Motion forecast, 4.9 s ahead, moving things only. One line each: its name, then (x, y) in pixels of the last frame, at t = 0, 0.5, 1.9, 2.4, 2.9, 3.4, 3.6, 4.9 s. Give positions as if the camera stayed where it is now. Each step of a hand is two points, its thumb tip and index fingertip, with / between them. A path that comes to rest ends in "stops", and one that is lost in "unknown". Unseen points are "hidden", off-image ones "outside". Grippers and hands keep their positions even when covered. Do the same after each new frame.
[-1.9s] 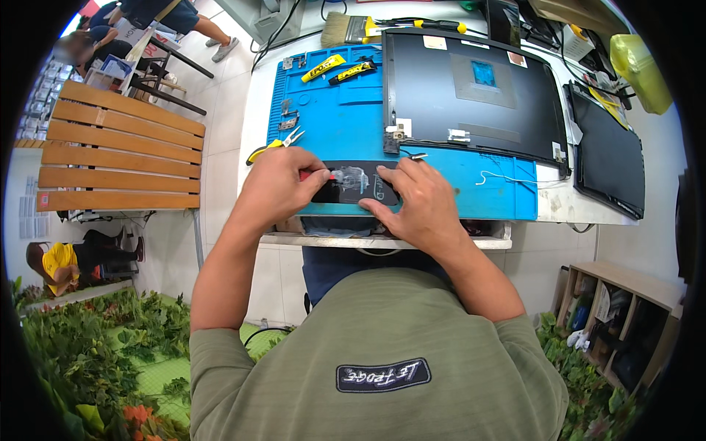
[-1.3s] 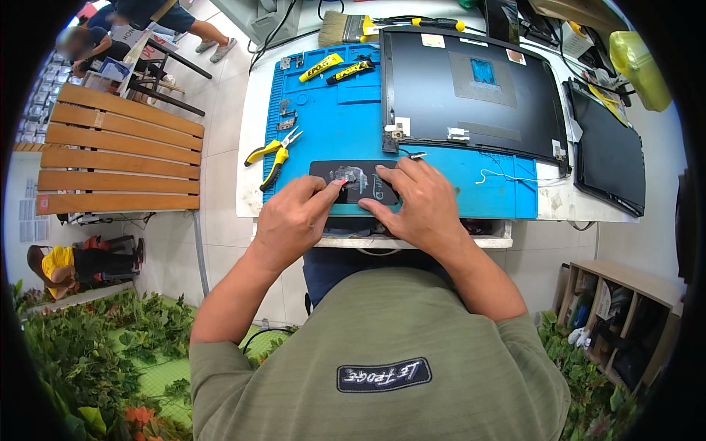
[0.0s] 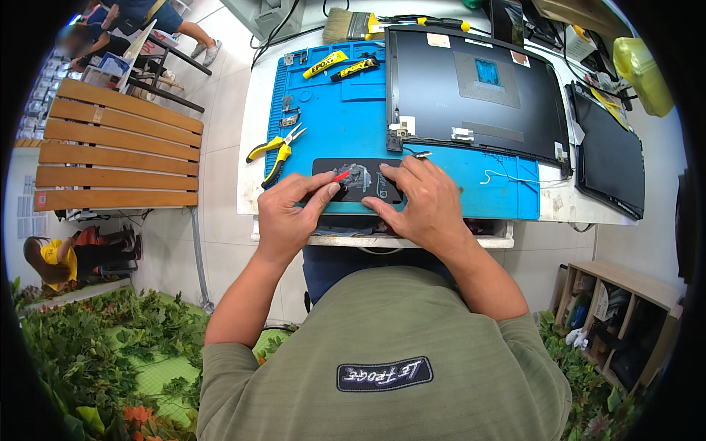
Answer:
small red applicator stick: (339, 178) (342, 180) (342, 186) (336, 185) (336, 176) (347, 183) (346, 182) (318, 173)
left hand: (332, 191)/(332, 177) (335, 190)/(332, 182) (332, 190)/(334, 181) (330, 190)/(333, 183) (327, 186)/(330, 178) (337, 188)/(338, 181) (337, 190)/(339, 183) (314, 169)/(303, 174)

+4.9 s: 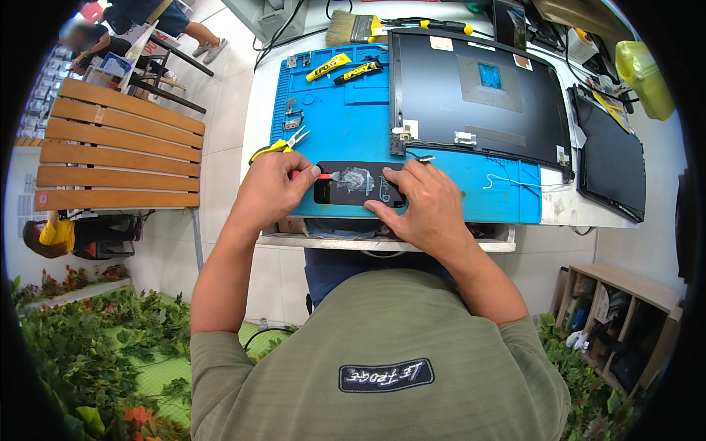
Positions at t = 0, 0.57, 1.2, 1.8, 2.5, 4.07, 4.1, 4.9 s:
small red applicator stick: (321, 176) (334, 172) (329, 176) (317, 171) (335, 170) (344, 186) stops
left hand: (317, 172)/(306, 177) (336, 167)/(326, 171) (331, 173)/(321, 176) (313, 166)/(303, 171) (331, 174)/(330, 166) (339, 199)/(340, 188) stops

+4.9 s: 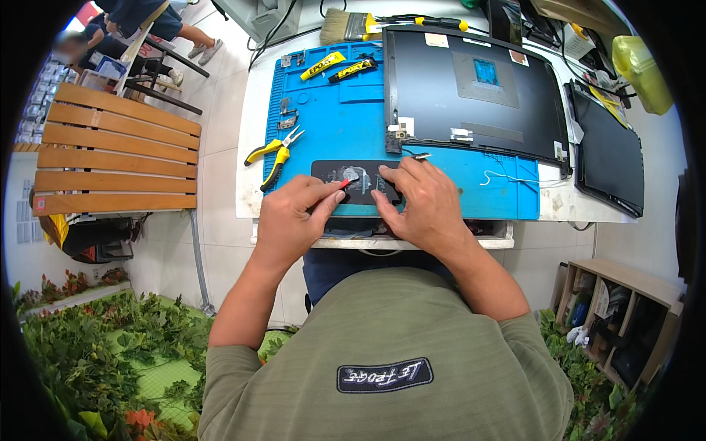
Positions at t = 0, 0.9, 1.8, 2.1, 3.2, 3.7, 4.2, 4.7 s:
small red applicator stick: (343, 184) (344, 174) (339, 181) (339, 180) (332, 180) (330, 176) (330, 169) (332, 169)
left hand: (336, 195)/(336, 185) (331, 180)/(333, 174) (328, 186)/(332, 178) (326, 181)/(331, 175) (323, 184)/(321, 179) (327, 172)/(319, 174) (331, 168)/(322, 168) (335, 167)/(325, 166)

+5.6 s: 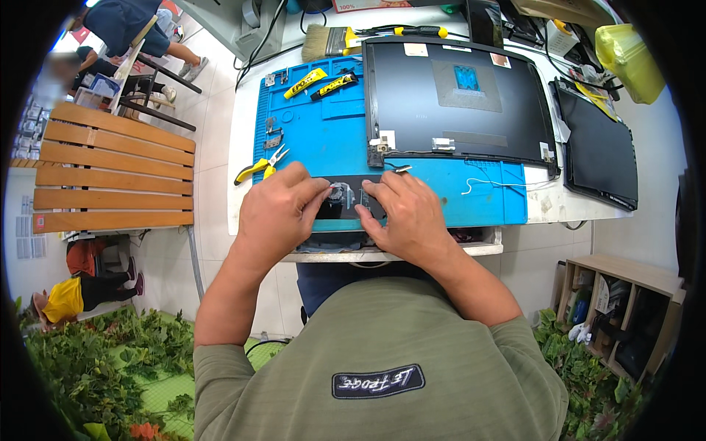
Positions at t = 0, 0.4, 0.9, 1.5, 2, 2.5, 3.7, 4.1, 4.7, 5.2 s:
small red applicator stick: (331, 189) (329, 199) (331, 202) (327, 205) (326, 201) (325, 200) (369, 151) (366, 150) (371, 152) (374, 151)
left hand: (323, 192)/(323, 185) (320, 213)/(327, 201) (324, 214)/(331, 205) (317, 217)/(324, 206) (316, 215)/(325, 204) (313, 214)/(322, 203) (360, 158)/(364, 150) (360, 157)/(360, 151) (368, 161)/(366, 155) (372, 161)/(372, 154)
right hand: (363, 211)/(369, 188) (364, 211)/(370, 188) (363, 209)/(367, 186) (365, 210)/(371, 189) (365, 209)/(370, 188) (364, 210)/(370, 188) (359, 214)/(365, 192) (361, 212)/(368, 200) (366, 212)/(373, 210) (367, 218)/(373, 214)

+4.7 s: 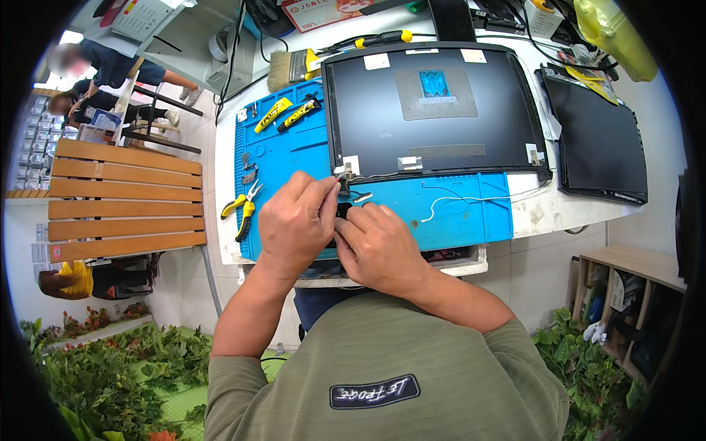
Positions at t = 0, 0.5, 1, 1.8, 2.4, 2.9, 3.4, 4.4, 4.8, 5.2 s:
left hand: (335, 189)/(331, 184) (340, 188)/(338, 181) (338, 193)/(336, 186) (336, 197)/(338, 185) (336, 197)/(338, 180) (326, 196)/(329, 181) (321, 197)/(329, 183) (323, 194)/(328, 180) (323, 189)/(324, 178) (323, 187)/(324, 179)

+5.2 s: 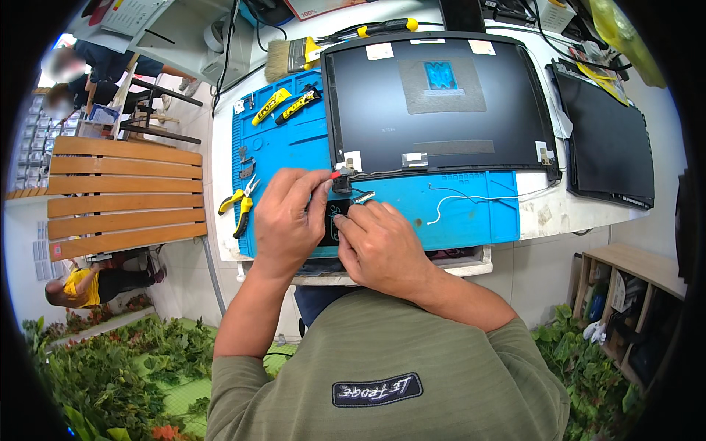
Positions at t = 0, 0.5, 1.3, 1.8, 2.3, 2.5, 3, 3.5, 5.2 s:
left hand: (323, 183)/(323, 174) (329, 187)/(329, 178) (334, 194)/(333, 182) (342, 202)/(341, 191) (343, 208)/(342, 194) (344, 209)/(343, 195) (340, 206)/(340, 192) (337, 209)/(339, 192) (318, 201)/(328, 186)
right hand: (343, 239)/(346, 231) (344, 240)/(346, 233) (345, 240)/(348, 234) (347, 243)/(349, 235) (350, 246)/(346, 231) (351, 249)/(347, 225) (353, 249)/(345, 212) stops

